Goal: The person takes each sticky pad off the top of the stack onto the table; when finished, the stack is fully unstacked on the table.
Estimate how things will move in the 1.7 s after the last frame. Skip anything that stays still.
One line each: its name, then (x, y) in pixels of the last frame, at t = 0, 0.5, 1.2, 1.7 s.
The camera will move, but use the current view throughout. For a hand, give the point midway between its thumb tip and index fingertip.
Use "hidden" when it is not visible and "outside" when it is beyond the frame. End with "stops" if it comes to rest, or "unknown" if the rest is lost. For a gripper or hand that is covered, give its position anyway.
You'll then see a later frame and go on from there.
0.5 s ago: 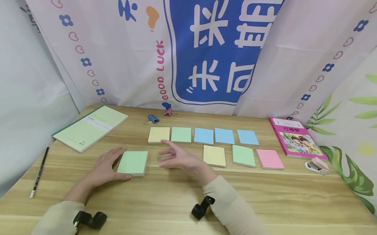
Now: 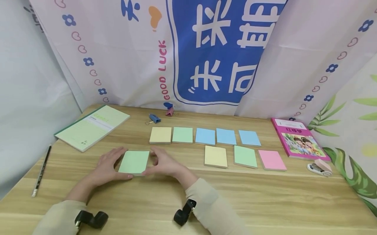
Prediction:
green sticky pad: (134, 162) (135, 162) (145, 158) (170, 155)
right hand: (142, 159) (139, 161) (150, 156) (174, 154)

